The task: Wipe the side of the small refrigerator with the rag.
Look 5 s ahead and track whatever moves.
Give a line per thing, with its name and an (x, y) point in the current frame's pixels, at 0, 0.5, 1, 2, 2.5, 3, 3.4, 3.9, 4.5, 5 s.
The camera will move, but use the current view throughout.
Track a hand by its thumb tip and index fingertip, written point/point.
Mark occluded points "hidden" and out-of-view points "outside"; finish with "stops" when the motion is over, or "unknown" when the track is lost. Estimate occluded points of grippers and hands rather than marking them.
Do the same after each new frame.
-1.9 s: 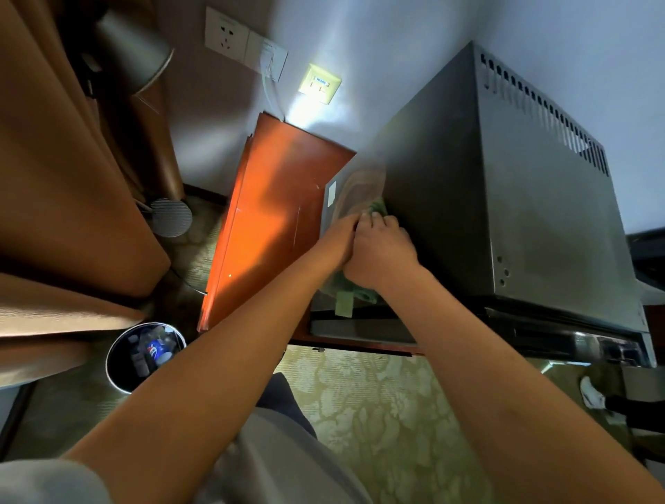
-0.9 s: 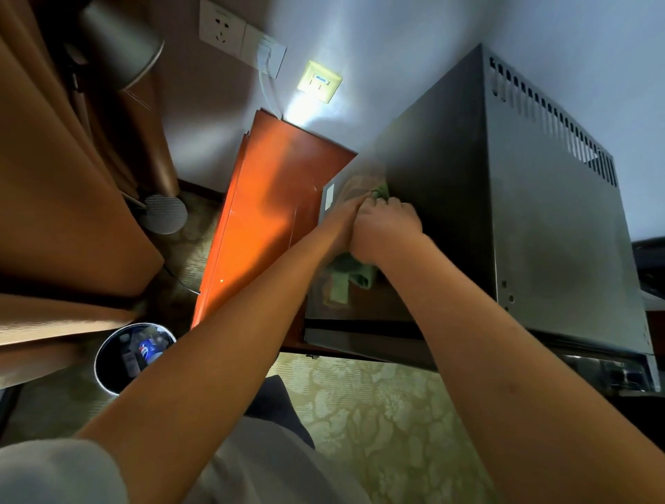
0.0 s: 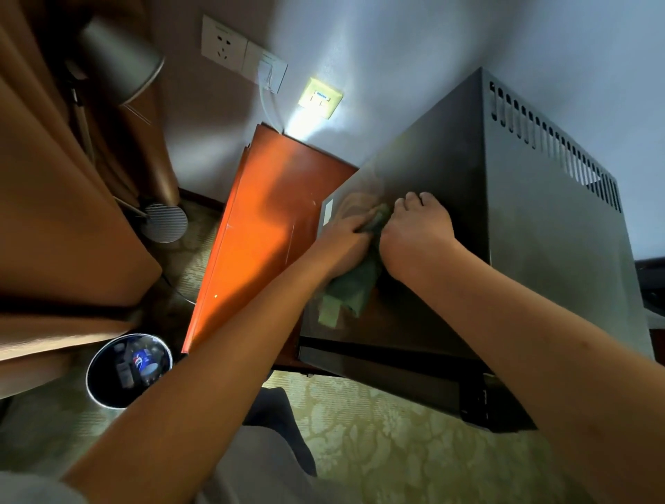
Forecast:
green rag: (357, 276) (356, 257) (356, 247) (358, 216) (346, 234) (336, 232) (324, 230) (319, 239) (312, 249) (307, 249)
left hand: (375, 232)/(378, 211) (367, 216)/(376, 199) (364, 211)/(373, 185) (369, 176)/(377, 165) (359, 197)/(364, 191) (345, 201)/(355, 188) (330, 207)/(346, 192) (321, 216)/(339, 199) (318, 223)/(331, 209) (312, 225)/(322, 216)
right hand: (388, 237)/(393, 211) (384, 236)/(390, 210) (380, 235)/(387, 216) (371, 218)/(377, 197) (376, 211)/(381, 193) (374, 222)/(379, 202) (365, 223)/(369, 204) (362, 231)/(366, 211) (360, 230)/(365, 208) (357, 227)/(361, 209)

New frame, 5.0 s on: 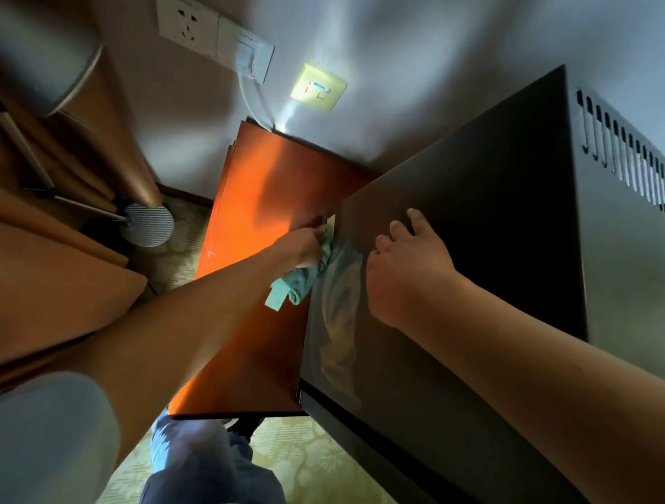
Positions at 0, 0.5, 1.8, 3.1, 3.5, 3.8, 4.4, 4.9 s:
green rag: (306, 274) (304, 273) (321, 284) (339, 369) (327, 394) (328, 406) (321, 451) (335, 457)
left hand: (311, 247)/(323, 234) (313, 240)/(315, 221) (321, 275)/(343, 247) (354, 325)/(363, 292) (339, 352)/(343, 329) (338, 371)/(350, 332) (325, 419)/(339, 371) (335, 431)/(346, 390)
right hand: (369, 279)/(373, 246) (363, 271)/(369, 243) (400, 314)/(406, 270) (405, 342)/(405, 291) (406, 362)/(402, 308) (407, 398)/(392, 338) (407, 474)/(401, 420) (392, 480)/(392, 429)

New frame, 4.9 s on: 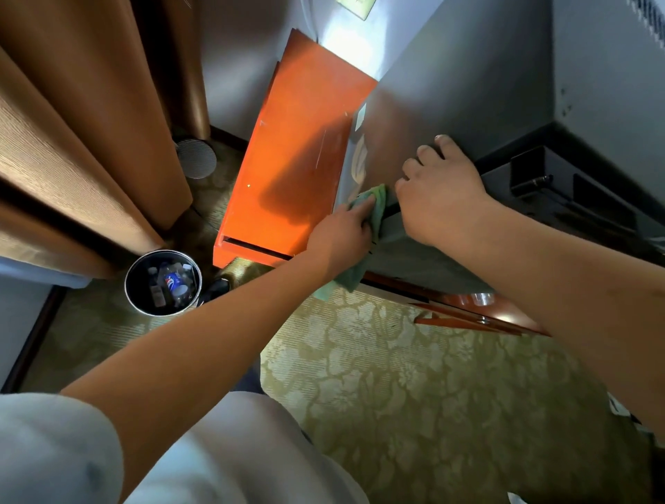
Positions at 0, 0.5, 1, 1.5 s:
green rag: (359, 251) (326, 269) (347, 255) (339, 239)
left hand: (362, 220)/(372, 198) (320, 250)/(328, 236) (347, 219)/(357, 196) (345, 207)/(350, 204)
right hand: (409, 201)/(410, 183) (387, 219)/(388, 198) (389, 212)/(392, 190) (378, 213)/(380, 197)

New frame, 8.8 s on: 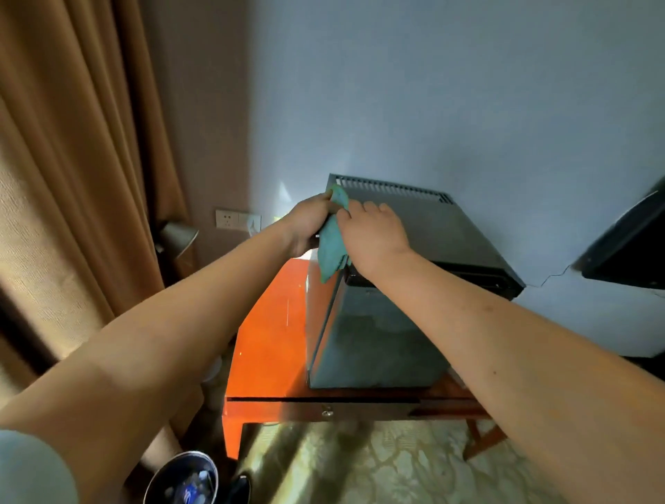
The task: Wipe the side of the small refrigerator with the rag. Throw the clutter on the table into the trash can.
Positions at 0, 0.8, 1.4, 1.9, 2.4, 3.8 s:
green rag: (332, 237) (463, 210) (465, 211) (462, 221) (473, 223) (472, 227)
left hand: (349, 214)/(358, 208) (482, 179)/(483, 181) (479, 184)/(473, 195) (480, 179)/(470, 189) (502, 196)/(501, 204) (470, 321)/(473, 323)
right hand: (360, 241)/(350, 211) (458, 219)/(482, 201) (468, 215)/(484, 196) (474, 182)/(484, 207) (488, 200)/(496, 218) (490, 312)/(493, 316)

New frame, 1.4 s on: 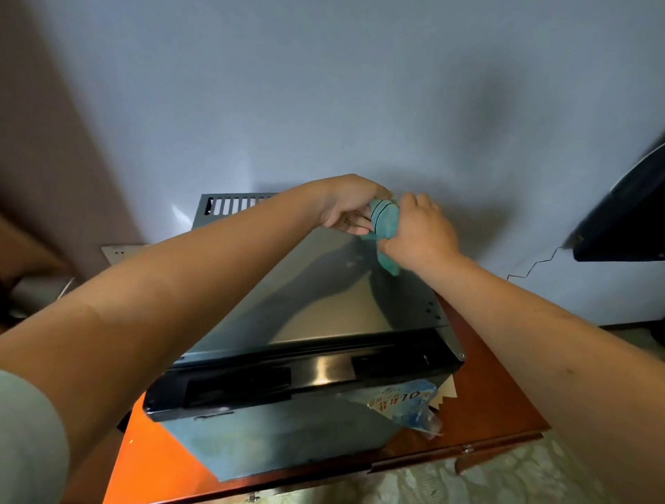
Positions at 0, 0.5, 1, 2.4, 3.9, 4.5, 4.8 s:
green rag: (386, 231) (386, 244) (395, 249) (393, 257) stops
stack of brown cardboard scraps: (445, 391) (445, 391) (445, 391) (445, 391) (439, 384) (451, 370) (453, 352)
left hand: (391, 196)/(388, 211) (395, 185)/(384, 201) (425, 211)/(421, 227) (426, 357)/(430, 359) (433, 393)/(428, 384) (441, 377)/(425, 373) (447, 369)/(439, 371)
right hand: (381, 243)/(402, 210) (382, 193)/(408, 224) (412, 214)/(427, 238) (451, 340)/(456, 346) (447, 396)/(440, 367) (461, 368)/(469, 370) (464, 350)/(471, 352)

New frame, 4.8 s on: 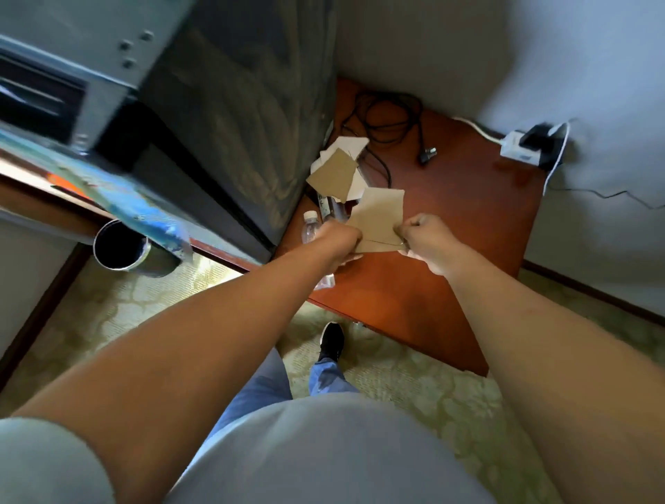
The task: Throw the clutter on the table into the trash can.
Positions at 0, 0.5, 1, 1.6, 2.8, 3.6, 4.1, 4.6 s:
stack of brown cardboard scraps: (377, 220) (320, 250) (197, 309) (55, 314) (129, 249) stops
left hand: (359, 236)/(355, 234) (289, 266)/(282, 269) (111, 345)/(111, 346) outside (58, 249)/(59, 245) (19, 280)/(23, 277) outside (121, 302)/(139, 301)
right hand: (397, 228)/(400, 234) (316, 279)/(325, 282) (178, 355)/(169, 362) (12, 343)/outside (87, 241)/(87, 242) (37, 263)/(40, 265) outside (125, 302)/(119, 304)

